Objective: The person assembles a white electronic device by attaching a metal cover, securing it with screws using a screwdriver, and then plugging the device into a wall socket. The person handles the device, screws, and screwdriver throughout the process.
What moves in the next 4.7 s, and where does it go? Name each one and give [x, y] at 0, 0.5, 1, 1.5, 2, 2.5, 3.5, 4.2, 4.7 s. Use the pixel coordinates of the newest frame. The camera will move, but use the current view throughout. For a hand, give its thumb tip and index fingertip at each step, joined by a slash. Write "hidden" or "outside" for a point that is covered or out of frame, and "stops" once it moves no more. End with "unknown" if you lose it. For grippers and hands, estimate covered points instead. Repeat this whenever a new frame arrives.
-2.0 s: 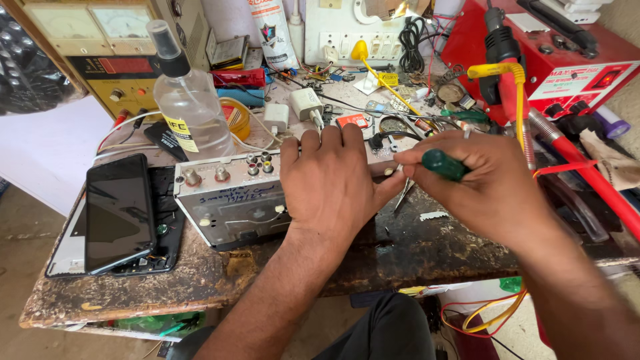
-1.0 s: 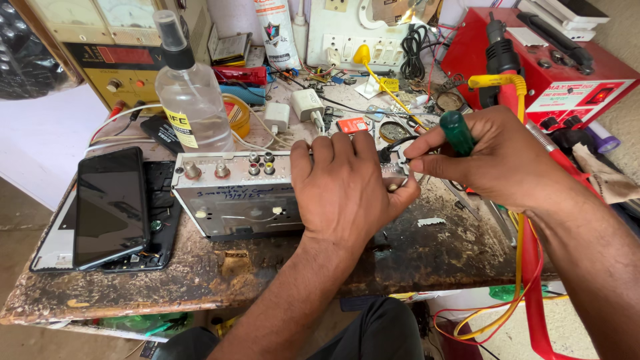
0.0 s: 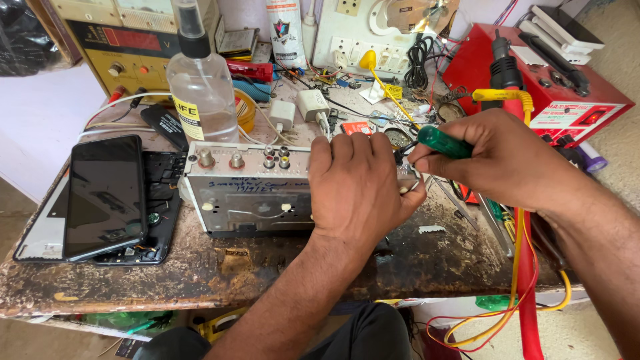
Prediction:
white set-top box with red stripe: [302, 186] [306, 186] [313, 181] [317, 182] [319, 181] [317, 184] [316, 184] [318, 187] [321, 180]
green-handled screwdriver: [447, 143] [443, 144] [449, 140] [453, 142] [460, 143] [458, 139] [454, 142] [458, 139] [465, 135]
black power cord: [406, 148] [405, 148] [414, 146] [418, 147] [421, 144] [425, 146] [423, 144] hidden hidden
left hand: [416, 179]/[374, 159] [435, 192]/[376, 156] [448, 202]/[380, 157] [443, 195]/[387, 156] [450, 200]/[386, 157] [438, 187]/[392, 158] [444, 189]/[393, 155] [440, 186]/[414, 158] [443, 184]/[414, 146]
right hand: [422, 168]/[412, 160] [418, 161]/[443, 162] [429, 163]/[437, 165] [437, 165]/[436, 166] [443, 166]/[435, 159] [442, 167]/[434, 161] [439, 168]/[430, 164] [442, 166]/[435, 164] [449, 161]/[440, 155]

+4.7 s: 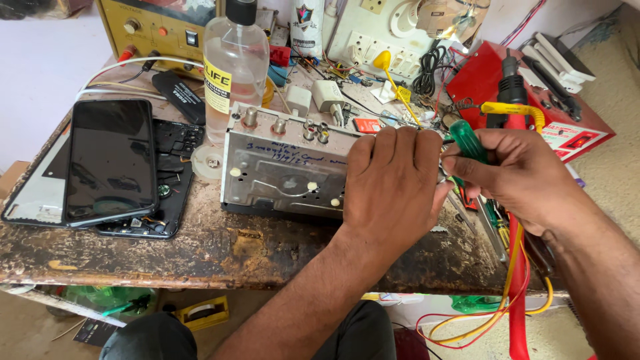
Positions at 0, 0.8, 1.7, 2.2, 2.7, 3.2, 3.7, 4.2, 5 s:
white set-top box with red stripe: [328, 172] [330, 176] [331, 176] [315, 163] [306, 164] [300, 191] [290, 221] [293, 228] [297, 213]
green-handled screwdriver: [469, 144] [467, 139] [476, 148] [480, 171] [427, 263] [476, 224] [459, 261] [461, 250] [458, 255]
black power cord: hidden hidden hidden [446, 134] [439, 133] [438, 165] [464, 216] [465, 218] [466, 221]
left hand: [446, 188]/[427, 149] [446, 181]/[432, 144] [452, 192]/[420, 156] [435, 168]/[399, 145] [421, 186]/[381, 149] [413, 205]/[376, 173] [406, 238]/[384, 201] [408, 242]/[390, 203] [418, 229]/[385, 212]
right hand: [451, 168]/[442, 161] [451, 165]/[443, 160] [455, 168]/[446, 161] [444, 177]/[445, 176] [410, 266]/[411, 257] [448, 210]/[443, 201] [424, 245]/[428, 229] [428, 248]/[429, 233] [422, 251]/[425, 239]

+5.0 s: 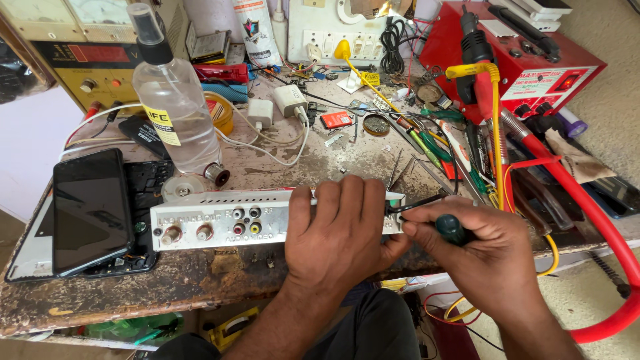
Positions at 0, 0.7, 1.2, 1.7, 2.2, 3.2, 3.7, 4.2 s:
white set-top box with red stripe: [278, 220] [288, 185] stops
green-handled screwdriver: [451, 229] [455, 173] [545, 139] [523, 118] [519, 114] [486, 100] [479, 95] [464, 83]
small dark screw: [399, 218] [406, 178] [402, 167] [401, 168] [402, 168] [398, 166] stops
black power cord: [445, 194] [412, 158] [419, 147] [419, 148] [419, 149] [419, 146] [419, 147] [412, 145]
left hand: [401, 212]/[363, 202] [404, 194]/[369, 167] [399, 185]/[366, 159] [398, 185]/[365, 159] [402, 185]/[369, 159] [402, 181]/[369, 156] stops
right hand: [415, 232]/[415, 219] [416, 191]/[410, 173] [570, 137]/[567, 118] [505, 130]/[594, 59] [496, 127]/[582, 57] [486, 103]/outside [501, 87]/outside [484, 85]/outside

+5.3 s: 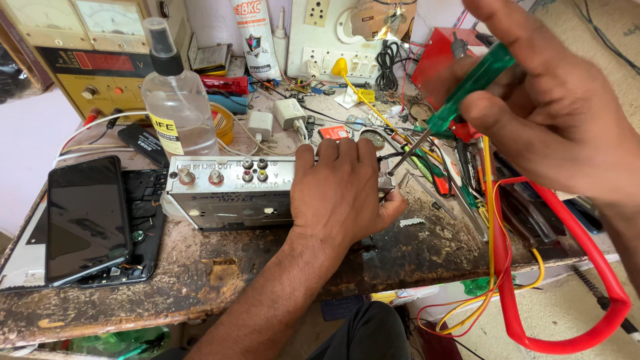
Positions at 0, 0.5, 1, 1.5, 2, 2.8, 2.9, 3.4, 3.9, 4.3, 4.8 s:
white set-top box with red stripe: [280, 191] [282, 189] [281, 188] [279, 194] [278, 195] [285, 193] [284, 192] [292, 184] [285, 183] stops
green-handled screwdriver: [455, 103] [444, 102] [437, 96] [437, 100] [443, 105] [444, 104] [441, 104] [443, 106] [433, 144] [403, 177] [392, 174]
small dark screw: [390, 173] [390, 171] [389, 169] [388, 169] [388, 169] [389, 168] [388, 167] [388, 160] [383, 164] stops
black power cord: [405, 154] [412, 152] [411, 150] [399, 153] [390, 155] [391, 151] [390, 150] [394, 140] [400, 144] [395, 158] [397, 155]
left hand: [392, 189]/[357, 163] [391, 188]/[357, 163] [393, 185]/[355, 162] [391, 185]/[356, 166] [393, 184]/[356, 169] [392, 180]/[357, 165] [393, 181]/[356, 166] [394, 171]/[358, 155] [347, 209]/[325, 144] [336, 209]/[290, 139] [320, 192]/[282, 119]
right hand: [462, 110]/[462, 10] [474, 102]/[450, 32] [439, 110]/[457, 18] [434, 126]/[444, 41] [430, 136]/[468, 46] [419, 126]/[478, 43] [415, 128]/[478, 49] [421, 129]/[490, 71] [431, 145]/[452, 131] [394, 182]/[395, 161] [401, 187]/[413, 179]

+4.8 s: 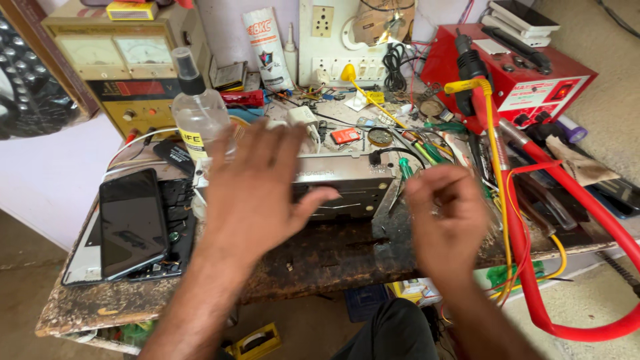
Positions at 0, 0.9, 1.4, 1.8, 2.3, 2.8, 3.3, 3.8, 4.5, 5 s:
white set-top box with red stripe: [298, 188] [312, 195] [338, 200] [341, 187] [360, 190] [363, 165] [335, 198] [358, 190] [362, 185] [364, 182]
small dark screw: [391, 165] [422, 184] hidden hidden hidden hidden hidden hidden hidden hidden
black power cord: [405, 151] [451, 181] [466, 206] [472, 205] [471, 197] [458, 190] [446, 182] [406, 127] [414, 118] [418, 135]
left hand: [334, 191]/[294, 126] [238, 180]/[241, 193] [291, 234]/[262, 205] [271, 198]/[260, 174] [343, 233]/[299, 149] [350, 194]/[304, 134] [308, 182]/[305, 178] [322, 144]/[303, 125] [312, 123]/[302, 106] [327, 217]/[283, 137]
right hand: [413, 183]/[425, 174] [378, 168]/[399, 166] [424, 171]/[405, 157] [425, 172]/[408, 154] [416, 163]/[376, 150] [403, 127]/[365, 127] [378, 173]/[369, 161] [359, 215]/[391, 133] [357, 209]/[400, 133] [372, 182]/[382, 145]

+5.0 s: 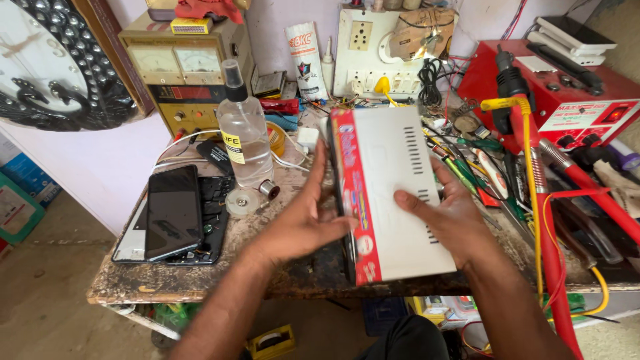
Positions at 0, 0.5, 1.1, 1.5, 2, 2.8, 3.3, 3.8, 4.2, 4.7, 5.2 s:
white set-top box with red stripe: [390, 193] [384, 176] [370, 149] [372, 150] [340, 202] [348, 222] stops
black power cord: [450, 150] [457, 170] [439, 144] [454, 159] [401, 165] [383, 182] stops
left hand: [350, 224]/[314, 144] [367, 227]/[331, 169] [364, 194]/[312, 144] [382, 206]/[328, 143] [322, 197]/[320, 183] [325, 209]/[325, 199] [328, 215]/[325, 203] stops
right hand: [399, 194]/[412, 158] [399, 167]/[401, 151] [396, 231]/[407, 169] [393, 238]/[404, 177] [446, 177]/[438, 181] [352, 116]/[355, 113] [344, 84]/[343, 89] [376, 66]/[379, 70] [378, 65]/[383, 68] [374, 67]/[381, 71] [371, 62]/[381, 60]

